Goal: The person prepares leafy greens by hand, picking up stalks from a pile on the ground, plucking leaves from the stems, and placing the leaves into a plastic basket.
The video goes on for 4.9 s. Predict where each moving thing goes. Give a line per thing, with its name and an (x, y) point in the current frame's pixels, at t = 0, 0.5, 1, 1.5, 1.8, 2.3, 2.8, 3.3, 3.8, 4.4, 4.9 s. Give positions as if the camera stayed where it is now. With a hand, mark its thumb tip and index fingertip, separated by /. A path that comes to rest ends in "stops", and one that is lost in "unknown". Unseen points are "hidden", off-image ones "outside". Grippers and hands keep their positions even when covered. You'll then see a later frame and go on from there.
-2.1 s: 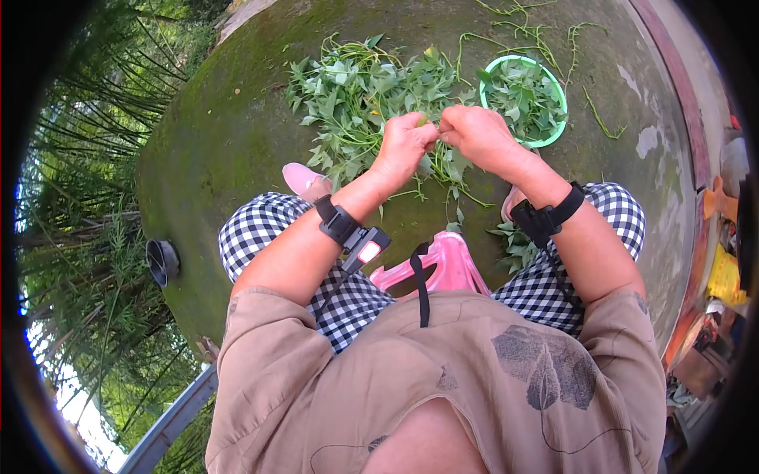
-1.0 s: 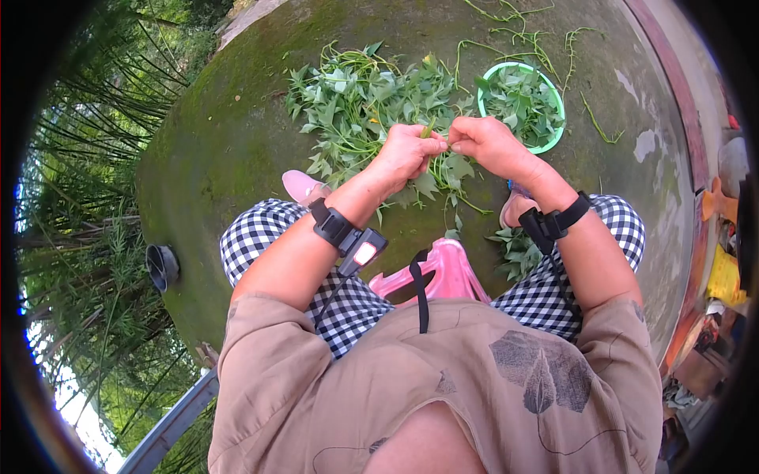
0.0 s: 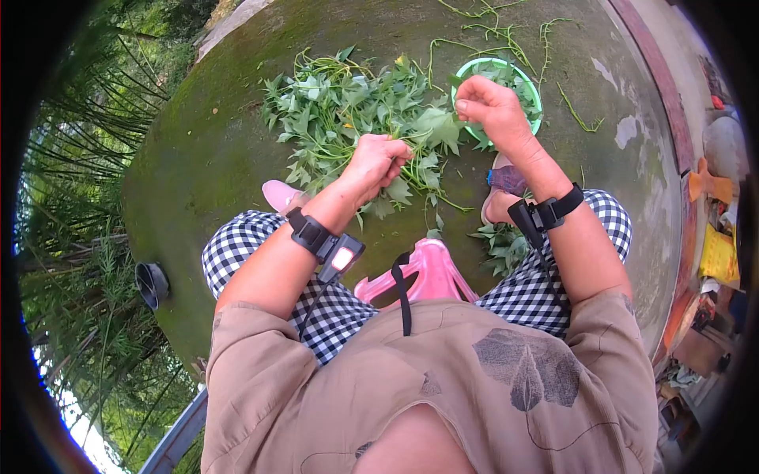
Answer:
bunch of green leafy stalks: (397, 164) (389, 170) (393, 172) (388, 198) (391, 176) (382, 166) (391, 150) (391, 155) (369, 143) (395, 150) (402, 153)
broad green leaf: (439, 126) (475, 100) hidden hidden hidden hidden hidden hidden hidden hidden hidden
green leaf with stem: hidden hidden (422, 179) (481, 100) hidden hidden hidden hidden hidden hidden hidden
left hand: (409, 153)/(405, 157) (396, 147)/(409, 149) (395, 152)/(399, 146) (417, 161)/(427, 175) (390, 130)/(411, 132) (368, 117)/(393, 117) (398, 151)/(397, 144) (399, 151)/(400, 152) (357, 116)/(364, 117) (408, 148)/(411, 147) (410, 151)/(412, 154)
right hand: (460, 105)/(462, 104) (482, 99)/(489, 94) (423, 161)/(425, 157) (505, 104)/(506, 97) (438, 149)/(435, 141) (402, 146)/(403, 148) (413, 159)/(417, 155) (409, 154)/(415, 150) (421, 158)/(426, 151) stops

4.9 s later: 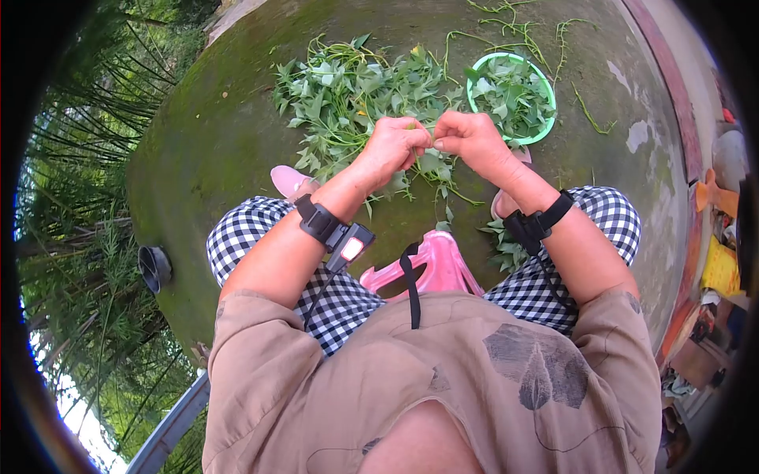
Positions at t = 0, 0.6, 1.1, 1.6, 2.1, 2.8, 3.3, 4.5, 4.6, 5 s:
bunch of green leafy stalks: (419, 142) (406, 164) (416, 160) (405, 168) (401, 152) (397, 142) (422, 135) (397, 132) (390, 128) (415, 126)
green leaf with stem: hidden hidden (442, 167) (492, 98) hidden hidden hidden hidden hidden hidden
left hand: (427, 140)/(429, 143) (415, 137)/(418, 140) (418, 130)/(424, 135) (418, 139)/(423, 134) (388, 102)/(414, 112) (388, 96)/(404, 112) (423, 139)/(420, 133) (392, 105)/(395, 103) (384, 107)/(388, 99) (429, 125)/(432, 117)
right hand: (437, 145)/(441, 138) (529, 92)/(538, 84) (440, 146)/(444, 157) (500, 111)/(506, 112) (422, 153)/(431, 147) (416, 137)/(423, 135) (448, 131)/(446, 129) (454, 135)/(459, 129) (462, 128)/(467, 122) (450, 132)/(454, 126)

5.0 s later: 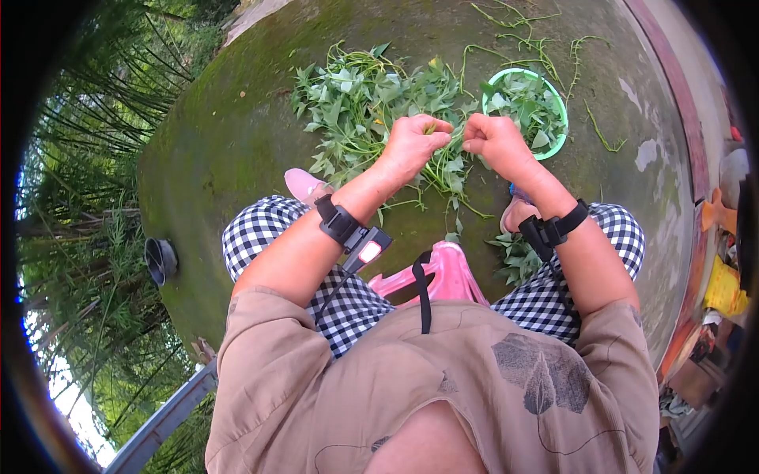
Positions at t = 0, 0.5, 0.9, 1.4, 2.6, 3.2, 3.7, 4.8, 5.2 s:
bunch of green leafy stalks: (434, 137) (438, 153) (428, 174) (433, 172) (431, 203) (419, 245) (426, 184) (424, 105) (453, 124)
left hand: (448, 137)/(450, 129) (456, 150)/(457, 151) (440, 149)/(444, 152) (437, 141)/(441, 144) (432, 143)/(461, 172) (401, 195)/(432, 202) (415, 128)/(429, 144) (428, 106)/(431, 110) (459, 137)/(450, 142)
right hand: (467, 146)/(471, 139) (478, 135)/(482, 132) (539, 111)/(550, 107) (450, 178)/(457, 173) (446, 239)/(452, 228) (423, 244)/(424, 243) (423, 173)/(418, 151) (475, 130)/(478, 124) (473, 130)/(476, 129)

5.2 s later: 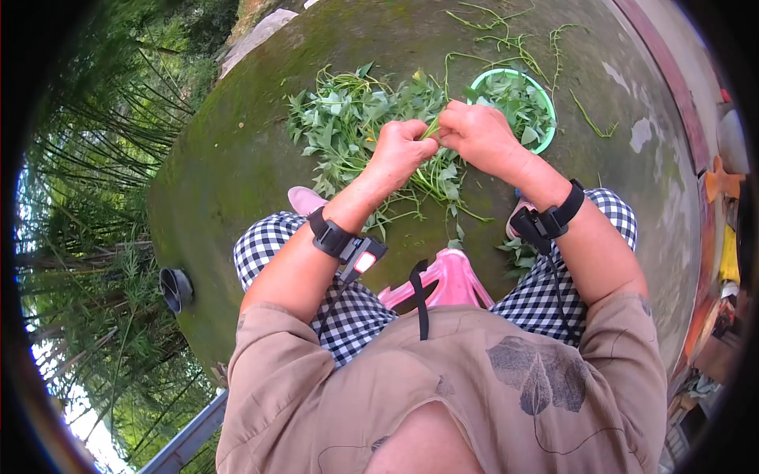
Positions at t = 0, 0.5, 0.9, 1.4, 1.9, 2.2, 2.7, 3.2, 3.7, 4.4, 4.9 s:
bunch of green leafy stalks: (427, 133) (405, 114) (375, 103) (410, 129) (411, 129) (411, 150) (410, 179) (407, 188) (425, 181) (431, 167) (425, 162)
broad green leaf: hidden hidden hidden hidden (445, 153) (461, 134) hidden hidden hidden hidden hidden
left hand: (434, 144)/(427, 150) (415, 105)/(416, 105) (383, 96)/(390, 90) (417, 134)/(413, 141) (416, 138)/(411, 145) (419, 153)/(417, 159) (424, 153)/(428, 157) (421, 155)/(436, 165) (414, 146)/(431, 146) (433, 176)/(426, 177) (428, 154)/(429, 157)
right hand: (445, 136)/(449, 134) (451, 141)/(453, 137) (464, 142)/(466, 138) (433, 141)/(434, 134) (432, 136)/(434, 134) (482, 104)/(484, 103) (437, 174)/(441, 184) (520, 125)/(534, 125) (422, 175)/(429, 177) (443, 176)/(447, 169) (445, 168)/(451, 162)

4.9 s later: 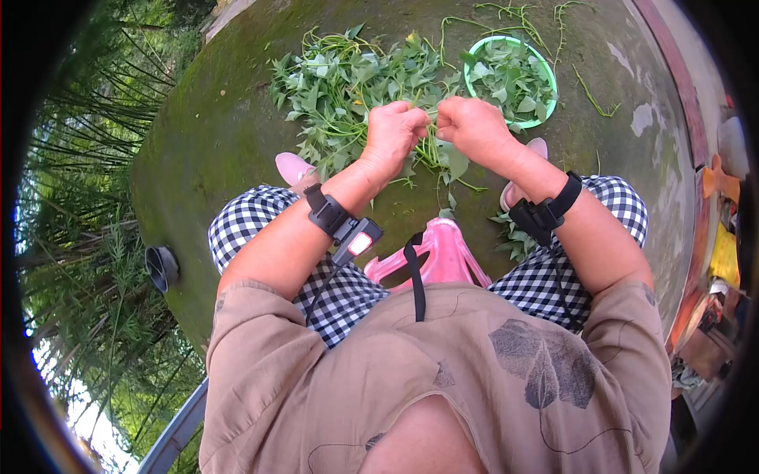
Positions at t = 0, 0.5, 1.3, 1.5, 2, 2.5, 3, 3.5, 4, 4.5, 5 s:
bunch of green leafy stalks: (421, 126) (376, 111) (418, 129) (417, 135) (425, 127) (408, 145) (406, 147) (411, 151) (406, 169) (409, 156) (429, 160)
broad green leaf: hidden hidden (437, 147) (437, 134) (446, 141) (447, 112) hidden hidden hidden hidden hidden
left hand: (424, 117)/(426, 120) (367, 85)/(370, 84) (432, 126)/(426, 132) (431, 129)/(426, 134) (435, 123)/(432, 125) (422, 133)/(422, 137) (417, 123)/(421, 123) (406, 124)/(413, 127) (416, 170)/(407, 171) (415, 162)/(418, 166) (436, 151)/(439, 161)
right hand: (443, 133)/(449, 127) (470, 137)/(469, 134) (443, 132)/(445, 124) (448, 119)/(450, 115) (448, 130)/(452, 122) (474, 87)/(476, 86) (456, 107)/(456, 100) (429, 142)/(430, 136) (497, 130)/(500, 129) (464, 151)/(467, 138) (512, 97)/(514, 83)

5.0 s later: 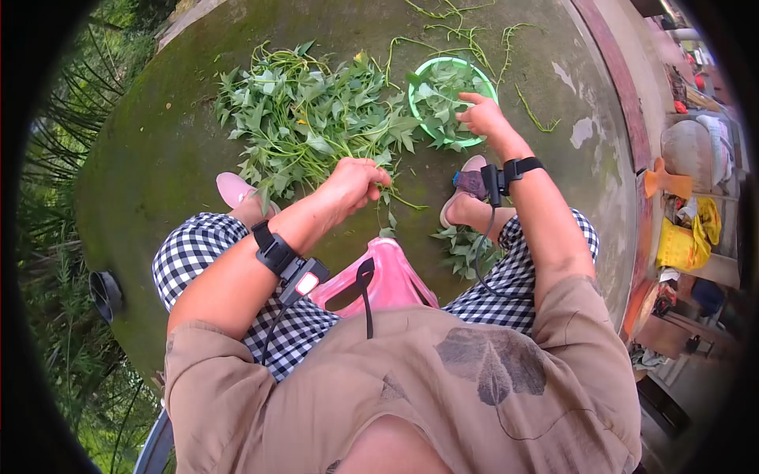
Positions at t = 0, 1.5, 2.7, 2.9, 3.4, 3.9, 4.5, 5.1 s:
bunch of green leafy stalks: (375, 184) (354, 161) (352, 153) (353, 151) (348, 136) (370, 143) (374, 149) (359, 161)
left hand: (382, 174)/(385, 184) (351, 121)/(377, 123) (344, 110)/(369, 110) (347, 109)/(370, 109) (326, 104)/(338, 103) (363, 144)/(363, 136) (379, 153)/(375, 157) (362, 138)/(363, 140)
right hand: (457, 119)/(459, 104) (421, 212)/(417, 197) (410, 188)/(406, 184) (391, 155)/(393, 152) (385, 128)/(387, 130) (386, 147)/(387, 144) (392, 140)/(391, 137) (386, 148)/(389, 144)

